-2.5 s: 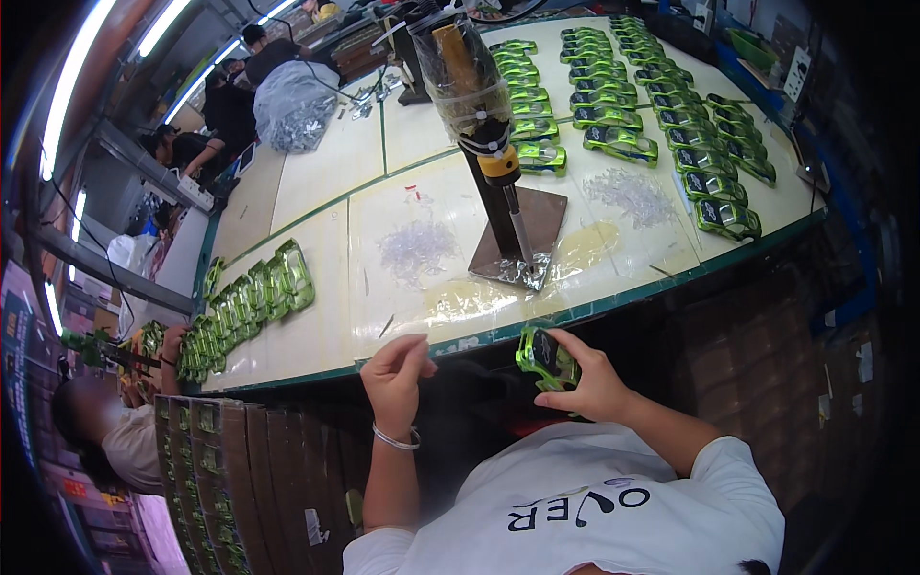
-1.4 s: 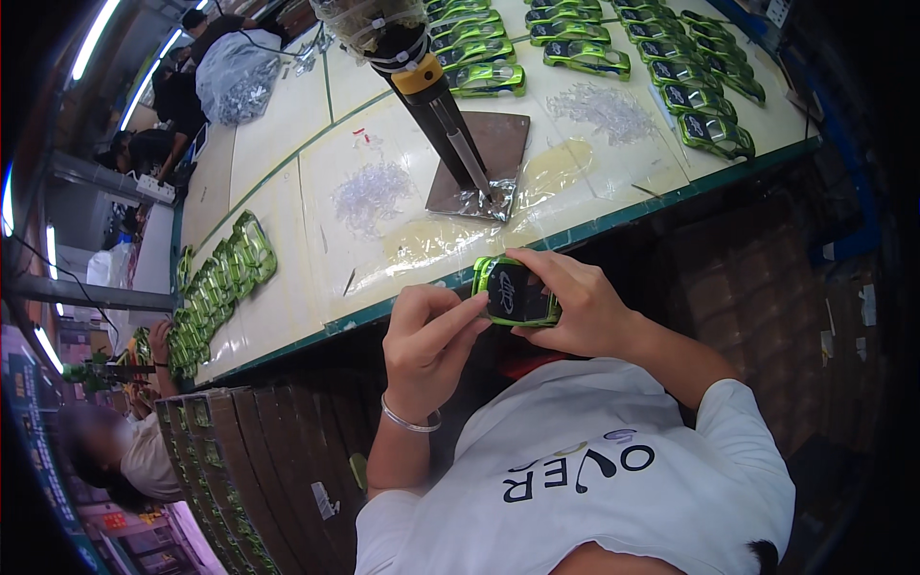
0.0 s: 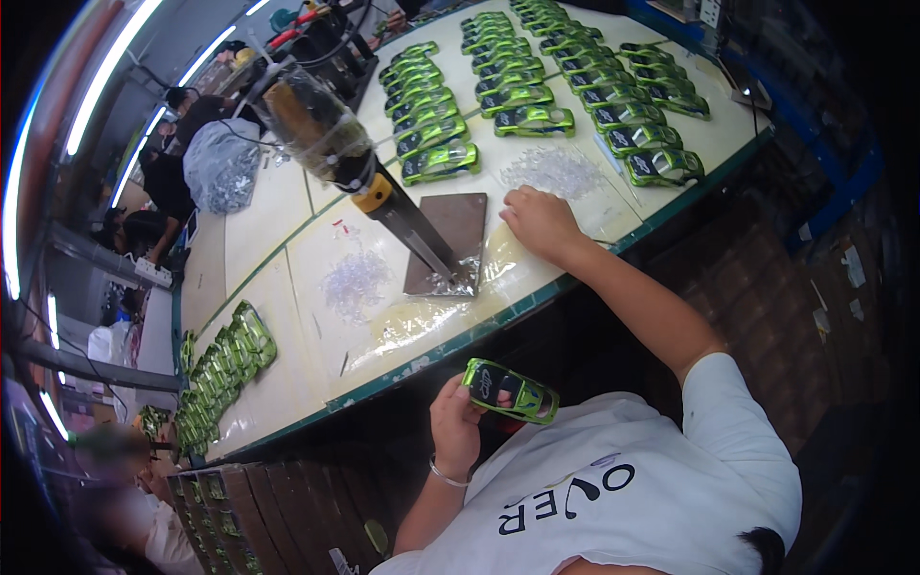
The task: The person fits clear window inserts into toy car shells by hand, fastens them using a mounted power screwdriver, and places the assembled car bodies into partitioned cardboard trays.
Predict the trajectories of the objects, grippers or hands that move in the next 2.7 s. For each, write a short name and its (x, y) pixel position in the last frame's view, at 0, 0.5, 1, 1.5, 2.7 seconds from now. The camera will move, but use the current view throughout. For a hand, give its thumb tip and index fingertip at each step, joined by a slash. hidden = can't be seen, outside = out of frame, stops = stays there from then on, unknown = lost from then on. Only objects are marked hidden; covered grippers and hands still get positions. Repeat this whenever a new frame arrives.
green toy car shell: (510, 392) (497, 394) (499, 388) (489, 391) (503, 385)
left hand: (463, 388)/(482, 372) (454, 391)/(473, 374) (458, 384)/(474, 368) (446, 380)/(465, 365) (480, 373)/(495, 359)
right hand: (510, 216)/(516, 212) (548, 220)/(552, 219) (558, 214)/(559, 215) (561, 225)/(564, 226) (524, 354)/(524, 347)

